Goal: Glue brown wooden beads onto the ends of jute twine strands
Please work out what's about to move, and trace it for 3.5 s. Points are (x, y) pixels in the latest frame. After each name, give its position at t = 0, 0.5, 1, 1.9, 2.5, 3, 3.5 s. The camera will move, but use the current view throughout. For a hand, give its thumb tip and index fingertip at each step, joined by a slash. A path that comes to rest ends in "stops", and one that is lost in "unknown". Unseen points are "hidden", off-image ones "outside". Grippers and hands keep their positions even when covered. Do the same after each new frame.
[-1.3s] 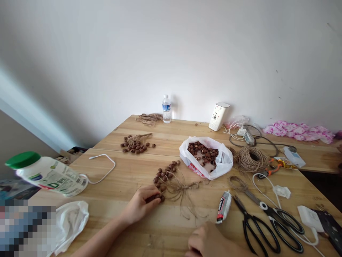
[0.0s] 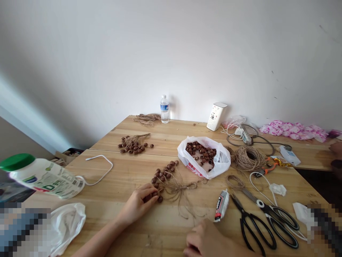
left hand: (158, 195)/(161, 195) (158, 196)/(161, 195) (158, 193)/(160, 186) (157, 193)/(159, 187) (152, 195)/(155, 191) (152, 192)/(153, 191) (147, 195)/(155, 183)
right hand: (187, 254)/(192, 251) (188, 254)/(191, 251) (188, 254)/(193, 250) (188, 254)/(192, 250) (188, 253)/(192, 251) (188, 255)/(193, 253) (213, 196)/(201, 193)

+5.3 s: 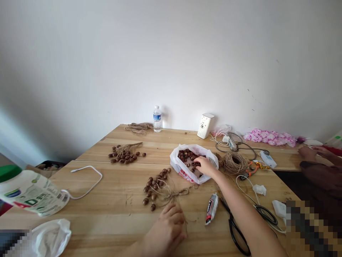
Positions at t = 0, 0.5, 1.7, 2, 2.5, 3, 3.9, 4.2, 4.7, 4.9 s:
white glue tube with red and black label: (212, 208) (212, 208) (212, 208) (212, 208) (212, 208) (212, 208) (212, 208) (210, 208) (207, 185) (199, 188)
dark brown hollow bead half: hidden hidden (185, 219) (185, 220) (192, 209) (197, 200) (197, 199) (197, 198) hidden hidden
left hand: (186, 232)/(186, 236) (179, 214)/(185, 208) (180, 212)/(184, 212) (181, 212)/(184, 215) (183, 215)/(183, 222) (183, 210)/(186, 211) (182, 211)/(186, 212) (181, 214)/(184, 206) stops
right hand: (198, 167)/(193, 162) (194, 170)/(192, 167) (186, 223)/(189, 217) (187, 225)/(188, 219) (195, 218)/(195, 222) (201, 200)/(195, 200) (193, 202)/(185, 200) (218, 200)/(209, 200) (208, 194)/(206, 183) (200, 197)/(199, 186)

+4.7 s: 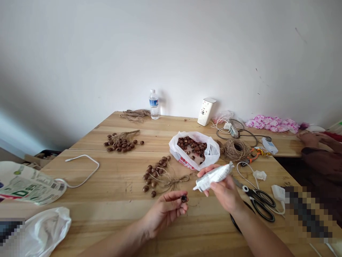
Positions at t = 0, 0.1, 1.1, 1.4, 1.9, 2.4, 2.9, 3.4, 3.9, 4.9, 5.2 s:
white glue tube with red and black label: (214, 177) (205, 180) (202, 187) (203, 187) (203, 188) (203, 190) (203, 189) (205, 192) stops
right hand: (212, 184)/(210, 172) (203, 186)/(202, 175) (200, 194)/(199, 182) (201, 193)/(200, 182) (202, 196)/(200, 183) (200, 197)/(199, 185) (201, 196)/(200, 184) (202, 198)/(199, 188) stops

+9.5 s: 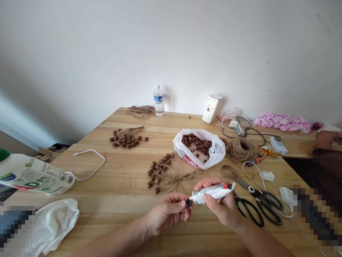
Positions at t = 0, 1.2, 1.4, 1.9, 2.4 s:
white glue tube with red and black label: (212, 193) (211, 194) (210, 195) (245, 188) (221, 214)
dark brown hollow bead half: (189, 203) (188, 204) (188, 205) (191, 224) (178, 214)
left hand: (187, 203)/(190, 201) (186, 205)/(191, 203) (187, 205)/(191, 204) (191, 224)/(195, 223) (178, 216)/(179, 215)
right hand: (206, 194)/(206, 187) (205, 197)/(206, 189) (205, 197)/(205, 190) (232, 189)/(234, 181) (231, 212)/(216, 206)

